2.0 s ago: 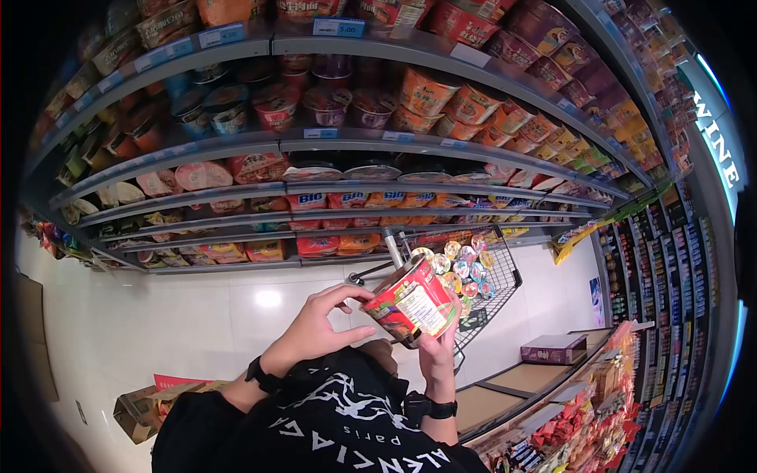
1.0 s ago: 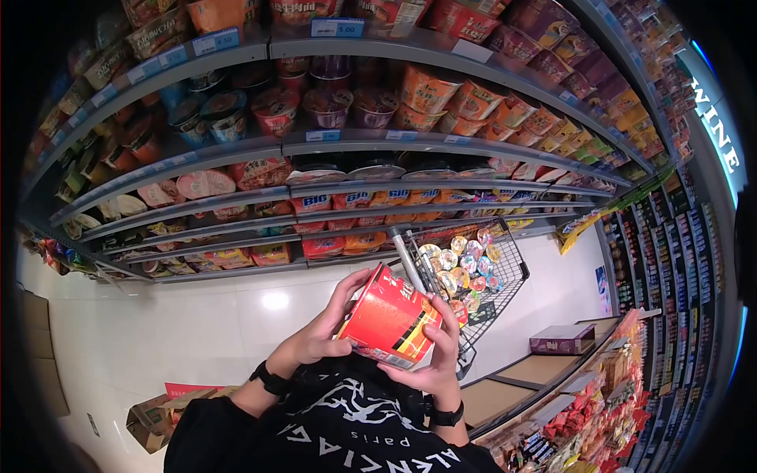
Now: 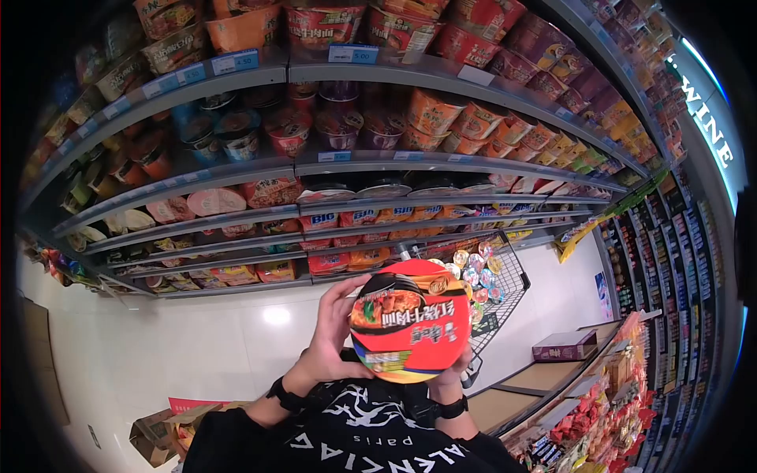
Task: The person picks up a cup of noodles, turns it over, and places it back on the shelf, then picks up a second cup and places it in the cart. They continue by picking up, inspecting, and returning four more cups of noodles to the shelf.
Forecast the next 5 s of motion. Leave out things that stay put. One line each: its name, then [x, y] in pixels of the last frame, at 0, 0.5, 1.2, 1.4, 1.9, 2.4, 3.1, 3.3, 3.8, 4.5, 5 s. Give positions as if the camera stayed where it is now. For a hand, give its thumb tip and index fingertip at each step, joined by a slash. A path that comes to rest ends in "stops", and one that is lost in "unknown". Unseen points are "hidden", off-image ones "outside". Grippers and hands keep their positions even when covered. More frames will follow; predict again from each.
red braised beef noodle cup: [410, 322] [342, 279] [345, 139] [325, 66] outside outside outside stops
wire shopping cart: [485, 286] [485, 286] [485, 286] [485, 286] [485, 286] [485, 286] [485, 286] [485, 286] [485, 286] [458, 295] [462, 304]
left hand: [377, 380]/[353, 277] [369, 329]/[298, 269] [341, 208]/[316, 135] [334, 142]/[313, 79] [340, 52]/[321, 23] [322, 38]/[289, 8] [327, 17]/outside [326, 37]/outside [351, 207]/[344, 168] [393, 344]/[402, 313] [444, 324]/[449, 304]
right hand: [456, 360]/[454, 301] [393, 292]/[389, 270] [357, 184]/[377, 118] [341, 94]/[389, 40] [331, 39]/outside [319, 39]/outside [331, 28]/outside [361, 49]/[371, 20] [448, 249]/[458, 238] [433, 331]/[436, 327] [439, 365]/[439, 361]

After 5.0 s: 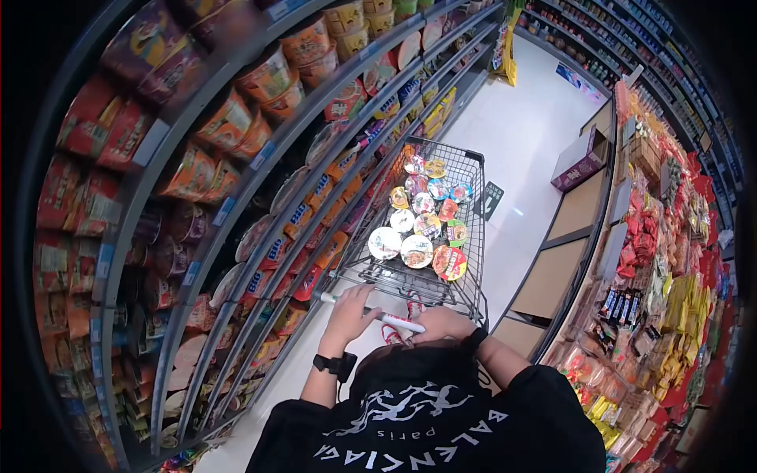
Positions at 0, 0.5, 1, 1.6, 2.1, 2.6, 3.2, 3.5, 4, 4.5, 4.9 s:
gold-brown noodle cup: [416, 251] [416, 251] [414, 274] [399, 298] [325, 357] [216, 432] [161, 454] [166, 464] [165, 461] [168, 459] [176, 463]
wire shopping cart: [423, 234] [427, 245] [409, 242] [367, 282] [317, 347] [258, 423] stops
left hand: [380, 312]/[373, 287] [374, 316]/[370, 315] [361, 322]/[356, 319] [334, 343]/[329, 337] unknown
right hand: [414, 340]/[419, 329] [436, 237]/[441, 228] [416, 285]/[424, 266] [414, 286]/[417, 288] unknown

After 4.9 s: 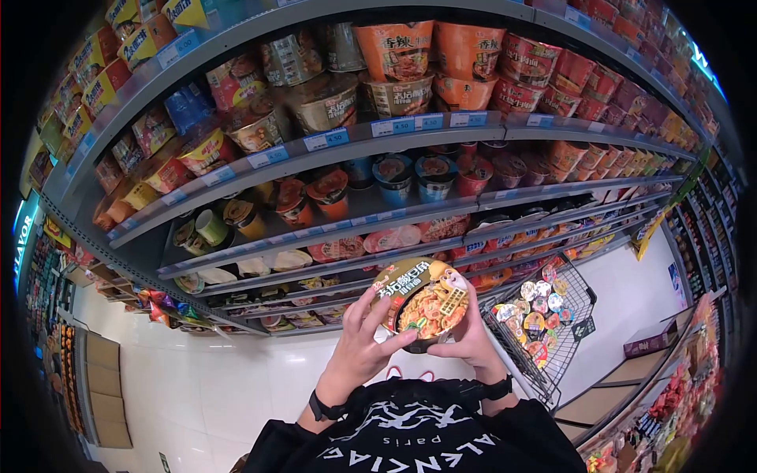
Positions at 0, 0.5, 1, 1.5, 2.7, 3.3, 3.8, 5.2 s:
gold-brown noodle cup: [421, 303] [426, 323] [448, 326] [455, 306] [384, 230] [319, 70] [315, 66] hidden
wire shopping cart: [538, 325] [538, 325] [538, 325] [538, 325] [538, 325] [538, 325] [538, 325] [547, 311]
left hand: [397, 339]/[417, 332] [417, 372]/[377, 292] [428, 394]/[420, 343] [442, 361]/[402, 299] [383, 272]/[349, 216] [310, 119]/[265, 83] [326, 129]/[305, 96] [505, 305]/[496, 295]
right hand: [431, 352]/[452, 275] [419, 362]/[469, 293] [486, 335]/[440, 292] [442, 356]/[482, 284] [392, 279]/[420, 230] [331, 125]/[348, 87] [331, 120]/[331, 103] [529, 289]/[539, 283]

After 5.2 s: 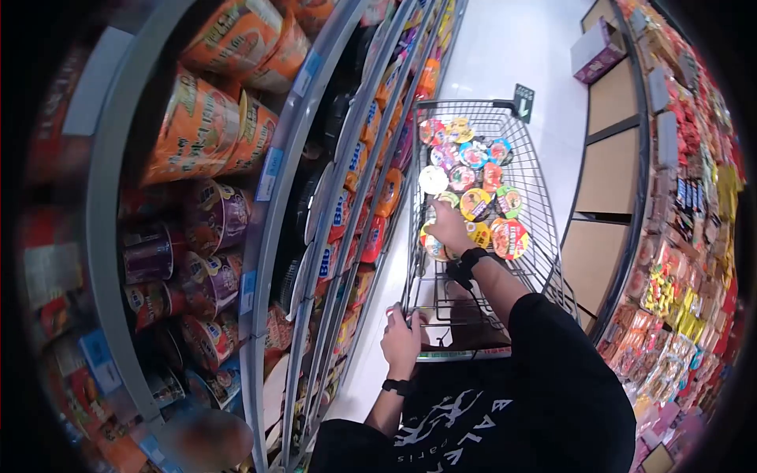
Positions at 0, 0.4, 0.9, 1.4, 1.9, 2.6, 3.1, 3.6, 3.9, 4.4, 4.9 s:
gold-brown noodle cup: [434, 240] [431, 241] [439, 252] [410, 468] outside outside outside outside outside outside outside
wire shopping cart: [475, 225] [467, 211] [470, 221] [483, 225] stops
left hand: [417, 315]/[397, 306] [412, 316]/[395, 309] [412, 330]/[397, 326] [421, 461]/[366, 464] outside outside outside outside outside outside outside
right hand: [427, 229]/[431, 201] [440, 242]/[439, 227] [453, 246]/[457, 246] [443, 460]/[440, 453] outside outside outside outside outside outside outside

